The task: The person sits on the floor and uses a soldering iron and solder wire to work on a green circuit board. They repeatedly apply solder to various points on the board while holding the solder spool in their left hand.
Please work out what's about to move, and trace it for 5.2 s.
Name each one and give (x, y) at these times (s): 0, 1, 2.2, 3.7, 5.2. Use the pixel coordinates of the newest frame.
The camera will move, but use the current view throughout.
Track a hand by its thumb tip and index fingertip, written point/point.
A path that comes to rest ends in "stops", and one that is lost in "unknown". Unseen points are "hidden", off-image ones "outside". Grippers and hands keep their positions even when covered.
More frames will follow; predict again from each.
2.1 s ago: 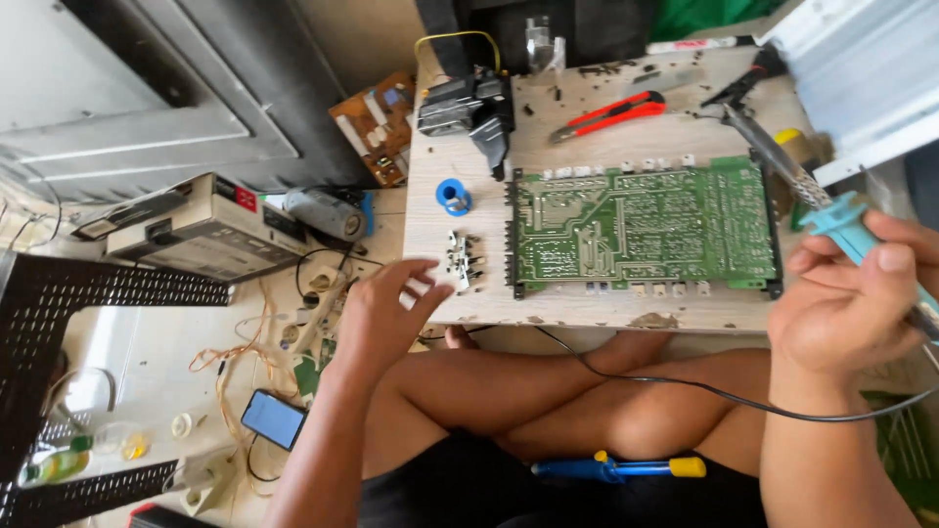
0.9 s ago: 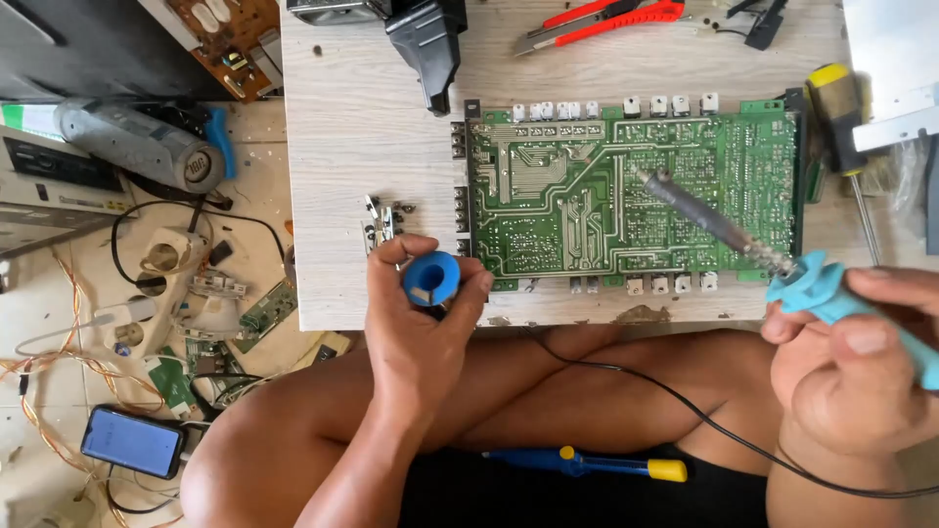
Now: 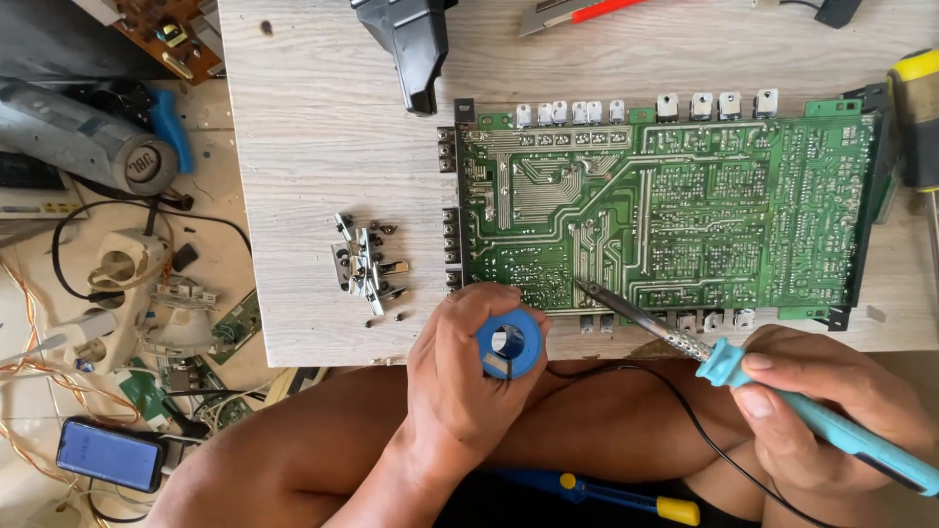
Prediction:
light blue soldering iron: (728, 365) (717, 358) (714, 357) (719, 356) (750, 344)
blue solder wire spool: (509, 343) (512, 342) (509, 341) (510, 342) (464, 343)
left hand: (537, 320)/(503, 296) (540, 320)/(508, 296) (538, 326)/(505, 294) (542, 324)/(507, 293) (510, 319)/(473, 298)
right hand: (752, 382)/(763, 360) (742, 373)/(755, 355) (736, 374)/(747, 355) (743, 373)/(757, 354) (791, 374)/(791, 352)

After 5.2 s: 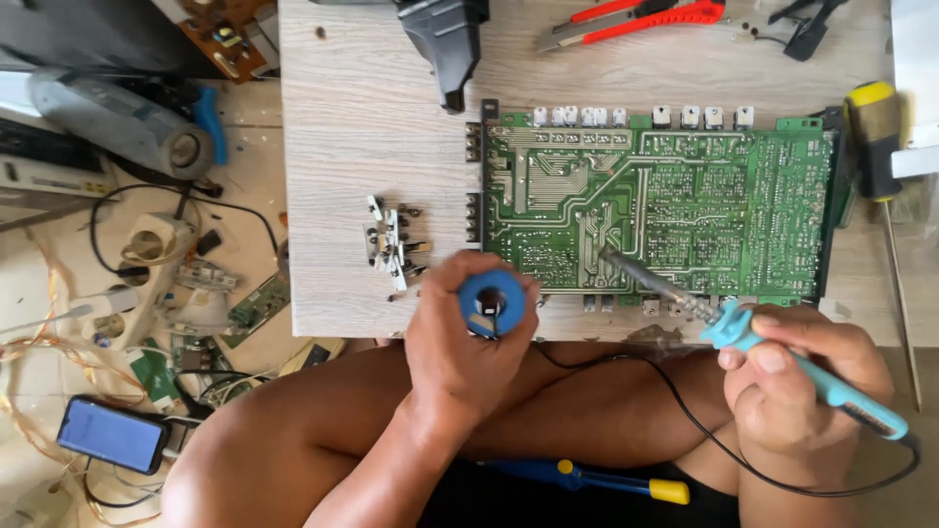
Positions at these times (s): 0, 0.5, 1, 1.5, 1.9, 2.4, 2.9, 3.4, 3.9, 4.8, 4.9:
light blue soldering iron: (734, 327) (233, 286) (814, 353) (710, 361) (701, 350) (697, 350) (702, 349) (698, 349) (710, 349) (739, 356) (755, 353)
blue solder wire spool: (491, 304) outside (502, 331) (529, 324) (533, 319) (537, 319) (536, 318) (539, 318) (536, 318) stops
left hand: (528, 291)/(497, 272) (30, 383)/outside (530, 345)/(483, 282) (541, 335)/(528, 282) (546, 315)/(528, 274) (547, 318)/(531, 270) (546, 321)/(532, 270) (551, 314)/(537, 269) (548, 319)/(533, 270) stops
right hand: (767, 351)/(768, 335) (311, 281)/(305, 239) (846, 378)/(853, 355) (732, 374)/(738, 355) (724, 367)/(730, 348) (722, 365)/(728, 347) (730, 365)/(732, 346) (724, 363)/(729, 348) (735, 366)/(739, 349) (762, 376)/(768, 364) (786, 373)/(790, 363)

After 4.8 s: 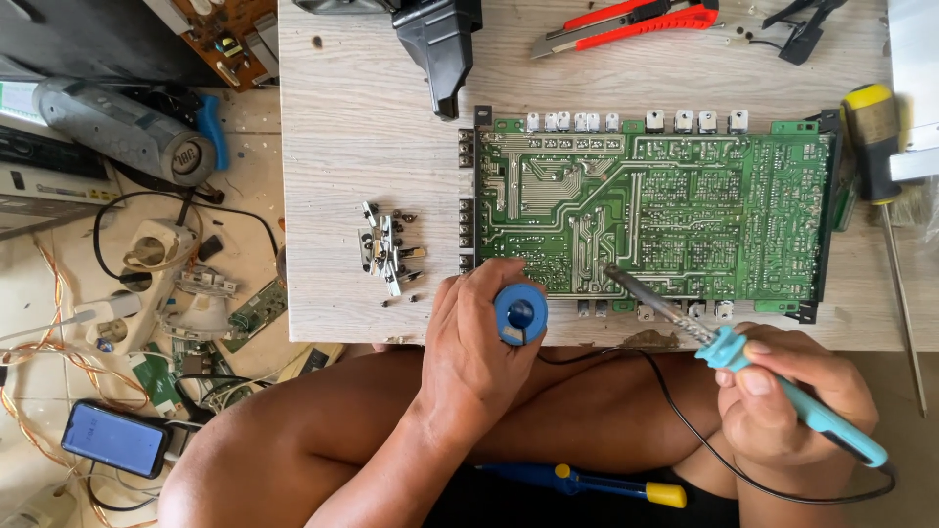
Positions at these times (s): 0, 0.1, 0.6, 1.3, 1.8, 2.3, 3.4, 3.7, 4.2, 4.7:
light blue soldering iron: (726, 349) (742, 346) outside (767, 352) (706, 341) (693, 337) (693, 336) (721, 335) (723, 326) (694, 317)
blue solder wire spool: (518, 314) (514, 311) (4, 463) (520, 337) (527, 319) (530, 317) (535, 317) (523, 314) (457, 305) (473, 295)
left hand: (533, 311)/(512, 266) (527, 312)/(508, 264) (33, 413)/outside (535, 354)/(503, 291) (530, 305)/(521, 271) (528, 301)/(526, 267) (535, 303)/(531, 267) (532, 301)/(519, 264) (489, 302)/(431, 256) (498, 296)/(449, 242)
right hand: (749, 369)/(756, 357) (773, 365)/(778, 355) (914, 524)/(805, 427) (791, 369)/(804, 351) (728, 356)/(733, 350) (714, 358)/(722, 343) (713, 359)/(721, 344) (744, 354)/(748, 346) (748, 344)/(753, 335) (722, 336)/(722, 326)

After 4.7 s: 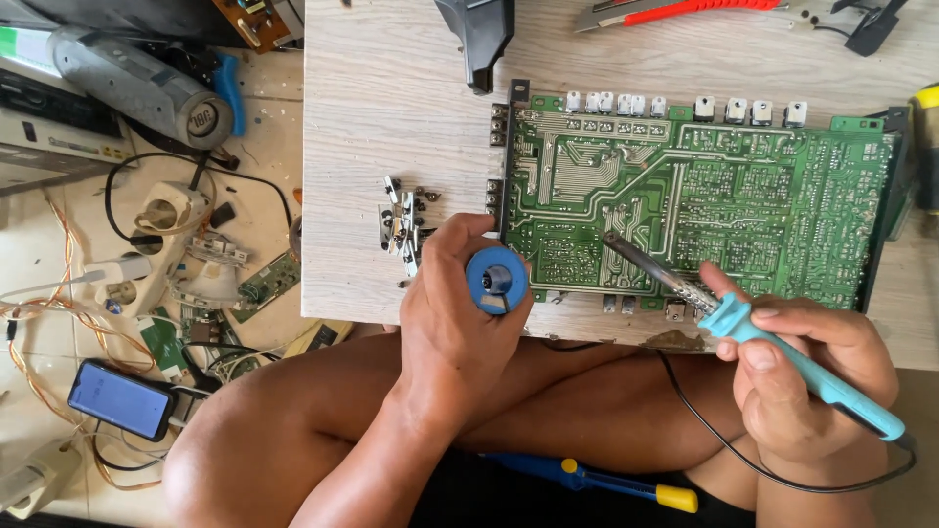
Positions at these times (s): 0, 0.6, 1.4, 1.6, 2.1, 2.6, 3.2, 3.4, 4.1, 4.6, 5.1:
light blue soldering iron: (731, 318) (751, 304) (703, 352) (709, 361) (705, 354) (841, 309) (877, 349) (883, 355) (828, 349) (819, 352) (819, 345)
blue solder wire spool: (496, 279) (473, 283) (567, 388) (572, 401) (571, 394) (479, 322) (499, 344) (513, 340) (542, 334) (545, 330) (539, 326)
left hand: (522, 281)/(476, 221) (518, 281)/(450, 230) (607, 399)/(566, 333) (624, 420)/(582, 356) (629, 432)/(588, 344) (546, 334)/(491, 281) (546, 353)/(500, 296) (556, 347)/(514, 291) (576, 331)/(545, 285) (576, 321)/(549, 278) (576, 323)/(543, 278)
right hand: (761, 341)/(761, 330) (783, 327)/(789, 316) (704, 399)/(704, 389) (656, 413)/(701, 400) (669, 406)/(705, 405) (816, 362)/(835, 353) (902, 380)/(911, 363) (900, 383)/(922, 369) (855, 372)/(869, 359) stops

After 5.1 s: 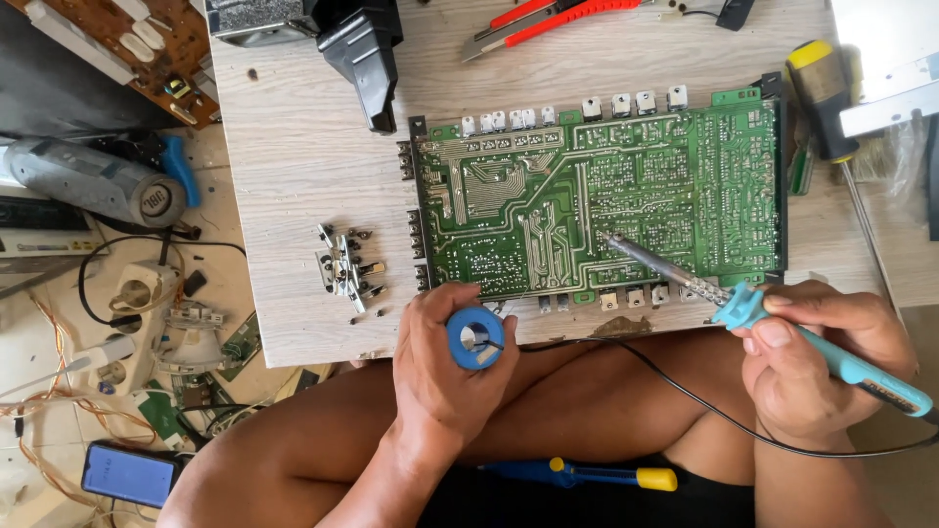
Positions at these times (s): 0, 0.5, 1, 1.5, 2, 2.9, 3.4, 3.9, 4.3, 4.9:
light blue soldering iron: (742, 308) (738, 300) (848, 262) (819, 285) (830, 300) (811, 232) (830, 237) (796, 278) (737, 300) (682, 311)
blue solder wire spool: (475, 337) (470, 334) (427, 341) (419, 346) (436, 369) (414, 339) (408, 330) (439, 344) (451, 344) (436, 338)
left hand: (511, 328)/(470, 292) (507, 324)/(464, 287) (476, 332)/(421, 303) (471, 342)/(419, 309) (491, 365)/(436, 328) (465, 327)/(413, 297) (455, 328)/(409, 292) (470, 341)/(437, 302) (481, 339)/(450, 304) (468, 328)/(428, 288)
right hand: (775, 325)/(788, 318) (765, 318)/(779, 306) (889, 274)/(885, 276) (852, 289)/(844, 285) (871, 307)/(860, 314) (851, 250)/(844, 233) (860, 271)/(839, 258) (823, 306)/(818, 285) (771, 318)/(777, 308) (709, 322)/(718, 314)

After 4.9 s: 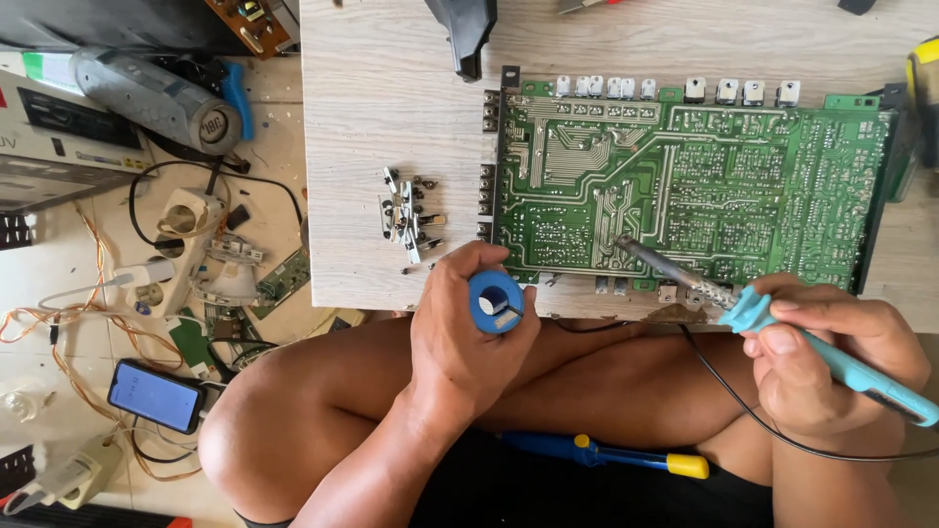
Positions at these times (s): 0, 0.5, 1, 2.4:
light blue soldering iron: (750, 311) (748, 304) (756, 302) (731, 304)
left hand: (529, 296)/(496, 251) (525, 287)/(488, 245) (524, 295)/(495, 249) (514, 284)/(477, 240)
right hand: (779, 326)/(789, 319) (776, 320)/(783, 313) (785, 321)/(791, 309) (757, 324)/(766, 310)

